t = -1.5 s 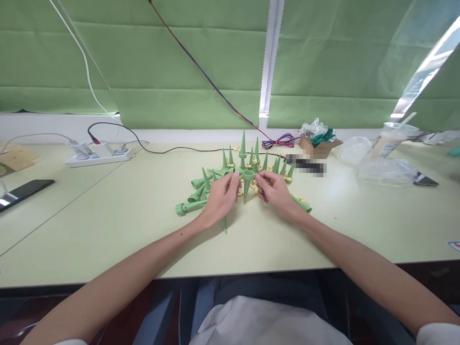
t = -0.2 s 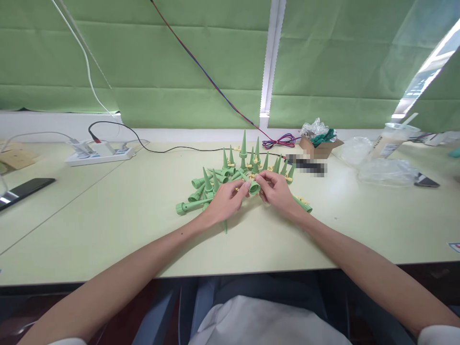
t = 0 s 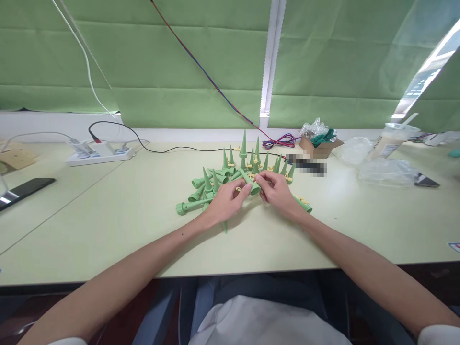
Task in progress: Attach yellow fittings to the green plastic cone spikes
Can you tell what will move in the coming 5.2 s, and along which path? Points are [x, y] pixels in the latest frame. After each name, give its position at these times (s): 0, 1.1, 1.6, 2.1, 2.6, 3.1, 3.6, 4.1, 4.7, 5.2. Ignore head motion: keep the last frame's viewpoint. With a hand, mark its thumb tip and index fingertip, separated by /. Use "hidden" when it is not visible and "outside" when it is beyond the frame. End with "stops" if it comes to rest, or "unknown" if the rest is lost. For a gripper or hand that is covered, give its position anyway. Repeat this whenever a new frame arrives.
left hand: [254, 184]/[245, 198] [251, 191]/[247, 188] [248, 189]/[252, 187] [247, 187]/[254, 185] [245, 182]/[243, 177] [250, 178]/[246, 197] [257, 188]/[249, 195] [255, 192]/[244, 194] [248, 190]/[250, 187] [249, 179]/[245, 191]

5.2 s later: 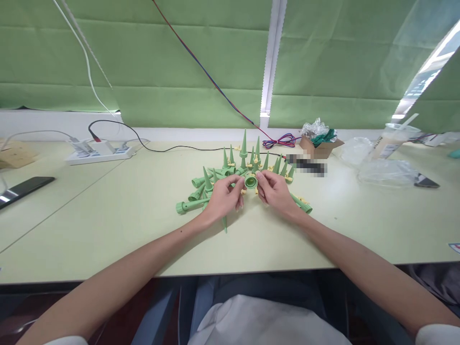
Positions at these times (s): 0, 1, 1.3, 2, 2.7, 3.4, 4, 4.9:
left hand: [249, 179]/[245, 191] [258, 185]/[249, 192] [254, 188]/[248, 188] [247, 186]/[249, 183] [255, 182]/[248, 197] [258, 190]/[247, 191] [246, 189]/[246, 185] [254, 179]/[252, 191]

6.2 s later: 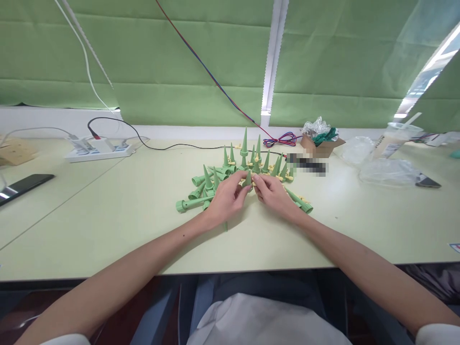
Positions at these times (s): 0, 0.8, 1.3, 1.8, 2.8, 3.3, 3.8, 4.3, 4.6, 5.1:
green plastic cone spike: [248, 180] [251, 178] [255, 186] [251, 183] [250, 182] [251, 185] [248, 184] [248, 182] stops
left hand: [250, 187]/[251, 183] [253, 172]/[252, 195] [259, 184]/[250, 193] [256, 191]/[248, 181] [246, 187]/[243, 182] [251, 174]/[248, 191] [256, 182]/[245, 189] [256, 187]/[249, 184] [255, 186]/[248, 183] [249, 172]/[245, 178]

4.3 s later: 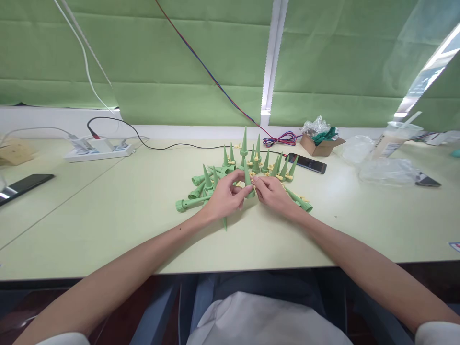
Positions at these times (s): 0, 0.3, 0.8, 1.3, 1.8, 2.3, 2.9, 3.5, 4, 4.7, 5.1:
green plastic cone spike: [248, 181] [247, 179] [249, 178] [249, 179] [252, 181] [255, 187] [254, 186] [252, 182] [253, 178] [251, 182] [251, 183]
left hand: [256, 186]/[248, 184] [255, 186]/[248, 183] [248, 172]/[245, 178] [250, 170]/[250, 199] [255, 175]/[256, 194] [262, 187]/[253, 193] [260, 189]/[251, 190] [251, 189]/[254, 179] [250, 181]/[244, 181] [251, 171]/[253, 189] [257, 181]/[250, 189]

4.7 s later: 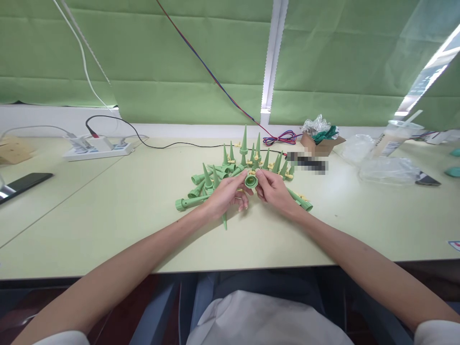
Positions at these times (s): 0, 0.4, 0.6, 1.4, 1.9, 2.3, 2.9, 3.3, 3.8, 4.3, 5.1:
left hand: [250, 171]/[253, 188] [257, 180]/[249, 188] [260, 187]/[247, 189] [256, 190]/[251, 187] [249, 184]/[249, 180] [252, 171]/[252, 194] [261, 186]/[250, 191] [255, 189]/[251, 182] [249, 184]/[250, 178] [253, 171]/[254, 192] [257, 188]/[248, 190]

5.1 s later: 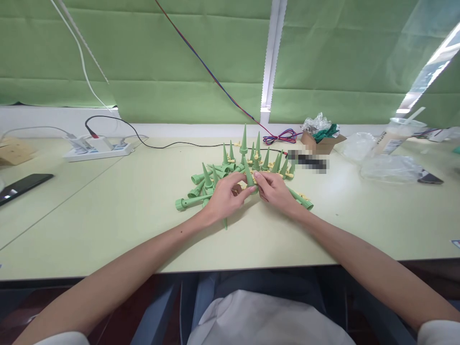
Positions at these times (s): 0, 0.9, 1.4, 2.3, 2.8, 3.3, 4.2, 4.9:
left hand: [257, 187]/[248, 189] [252, 177]/[245, 185] [257, 181]/[250, 191] [251, 189]/[251, 185] [252, 175]/[247, 185] [255, 178]/[250, 187] [251, 189]/[254, 187] [250, 184]/[253, 182]
right hand: [253, 172]/[266, 189] [261, 166]/[265, 183] [258, 170]/[263, 187] [254, 173]/[266, 192] [258, 168]/[264, 185] [256, 171]/[263, 185] stops

